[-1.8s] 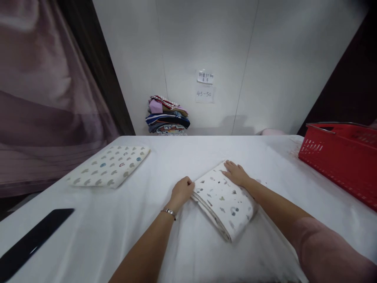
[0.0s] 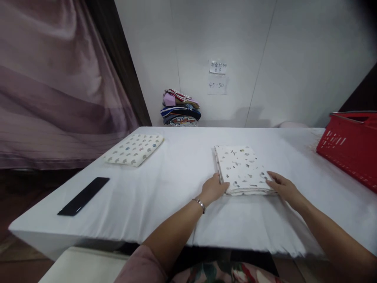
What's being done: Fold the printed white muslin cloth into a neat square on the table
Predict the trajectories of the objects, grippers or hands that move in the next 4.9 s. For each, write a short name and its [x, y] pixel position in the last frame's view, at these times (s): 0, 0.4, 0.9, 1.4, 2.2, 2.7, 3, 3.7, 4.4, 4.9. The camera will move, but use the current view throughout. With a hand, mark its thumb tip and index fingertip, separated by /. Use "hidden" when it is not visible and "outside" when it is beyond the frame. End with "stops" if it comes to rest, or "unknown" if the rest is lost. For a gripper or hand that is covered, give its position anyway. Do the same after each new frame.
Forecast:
left hand: [229, 185]/[222, 178] [230, 184]/[226, 182] [223, 172]/[224, 173] [225, 172]/[225, 174] [223, 172]/[224, 174] [224, 169]/[224, 171] [222, 169]/[223, 172] [221, 165]/[221, 168] [218, 155]/[218, 157] [216, 151]/[216, 153]
right hand: [268, 180]/[268, 172] [269, 177]/[265, 171] [228, 177]/[228, 176] [231, 177]/[229, 177] [230, 178]/[226, 175] [230, 178]/[227, 175] [229, 179]/[226, 174] [229, 179]/[226, 173] [228, 180]/[225, 182] [228, 180]/[227, 185]

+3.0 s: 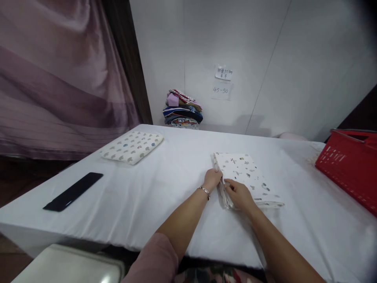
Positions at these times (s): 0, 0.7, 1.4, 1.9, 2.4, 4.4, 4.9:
printed white muslin cloth: [243, 178] [243, 178] [243, 178] [243, 178] [242, 177] [255, 182] [255, 179]
left hand: [220, 175]/[221, 178] [219, 170]/[219, 174] [217, 160]/[217, 162] [215, 156]/[215, 158] [213, 153]/[213, 153] [259, 211]/[261, 200] [219, 171]/[222, 168]
right hand: [226, 186]/[224, 180] [226, 186]/[224, 179] [226, 187]/[222, 189] [225, 187]/[224, 193] [226, 187]/[225, 194] [277, 178]/[277, 172] [267, 209]/[263, 201]

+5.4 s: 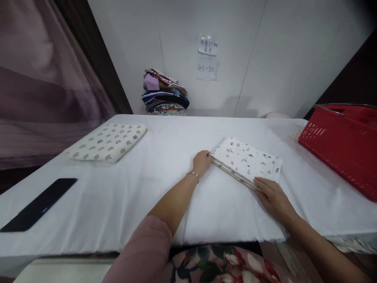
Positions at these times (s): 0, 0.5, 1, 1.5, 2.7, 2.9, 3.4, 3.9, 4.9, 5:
printed white muslin cloth: [246, 161] [247, 162] [245, 163] [246, 163] [231, 176] [230, 175] [232, 175] [232, 174] [234, 171] [233, 157]
left hand: [209, 156]/[212, 156] [209, 155]/[212, 155] [209, 157]/[210, 151] [214, 158]/[212, 155] [218, 169]/[215, 159] [215, 166]/[211, 157] [207, 160]/[197, 153] [209, 156]/[203, 157] [208, 153]/[205, 150] [205, 142]/[199, 136]
right hand: [258, 191]/[253, 181] [258, 193]/[253, 181] [258, 193]/[253, 182] [259, 192]/[253, 182] [240, 167]/[241, 160] [244, 166]/[245, 158] [260, 170]/[266, 162] [257, 161]/[255, 166] unknown

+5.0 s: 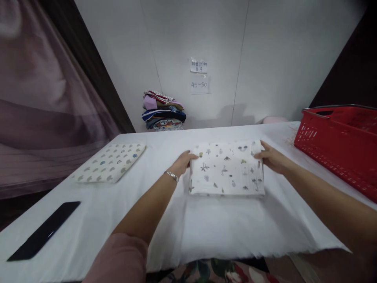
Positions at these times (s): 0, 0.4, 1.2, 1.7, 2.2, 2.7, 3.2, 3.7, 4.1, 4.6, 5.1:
printed white muslin cloth: [227, 168] [218, 150] [216, 183] [215, 181] [215, 180] [217, 181] [217, 182] [218, 183] [217, 183] stops
left hand: [198, 156]/[194, 150] [185, 162]/[187, 153] [200, 182]/[200, 175] [211, 192]/[207, 179] [210, 191]/[206, 178] [210, 191]/[206, 179] [203, 172]/[197, 164] unknown
right hand: [253, 151]/[251, 136] [244, 159]/[247, 146] [233, 171]/[229, 163] [221, 177]/[224, 168] [231, 159]/[235, 158] [234, 160]/[235, 161] [233, 158]/[233, 159] [226, 164]/[226, 157] [222, 164]/[221, 158] [223, 167]/[220, 160] [227, 166]/[221, 159]

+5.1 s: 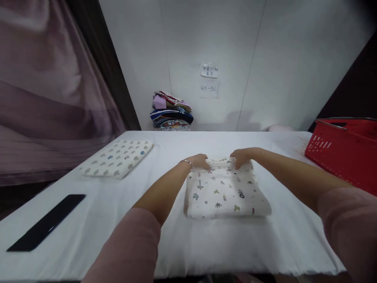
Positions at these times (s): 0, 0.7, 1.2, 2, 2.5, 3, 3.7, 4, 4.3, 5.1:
printed white muslin cloth: [224, 189] [213, 173] [214, 183] [213, 182] [212, 181] [214, 182] [214, 183] [214, 183] [215, 185] [216, 186]
left hand: [210, 171]/[209, 161] [198, 188]/[203, 184] [207, 203]/[205, 198] [212, 202]/[212, 199] [212, 197]/[212, 199] [211, 199]/[213, 199] [208, 204]/[212, 204] [209, 205]/[213, 204] [201, 210]/[202, 207] [197, 203]/[196, 206]
right hand: [237, 170]/[231, 162] [242, 185]/[234, 182] [240, 200]/[235, 198] [252, 193]/[246, 192] [252, 198]/[244, 193] [254, 197]/[248, 196] [255, 206]/[249, 206] [255, 206]/[250, 207] [247, 207]/[242, 202] [244, 212]/[238, 211]

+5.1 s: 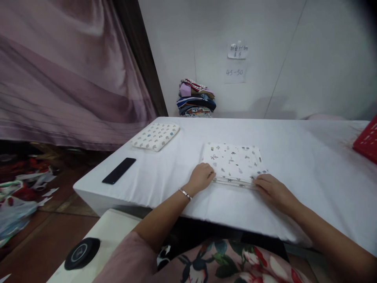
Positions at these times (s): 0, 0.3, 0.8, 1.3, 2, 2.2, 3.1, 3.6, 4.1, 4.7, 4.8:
printed white muslin cloth: [233, 164] [232, 163] [230, 165] [232, 168] [233, 166] [233, 165] [227, 154] stops
left hand: [215, 173]/[214, 176] [218, 165]/[217, 165] [222, 163]/[219, 155] [220, 158]/[215, 150] [210, 155]/[203, 149] [211, 158]/[203, 155] [209, 156]/[209, 154] [218, 163]/[219, 164] [217, 162]/[219, 165] stops
right hand: [258, 187]/[252, 186] [247, 171]/[245, 175] [236, 169]/[235, 161] [236, 159]/[236, 151] [250, 156]/[255, 149] [256, 166]/[261, 157] [248, 164]/[244, 161] [239, 166]/[235, 166] [240, 167]/[236, 168] stops

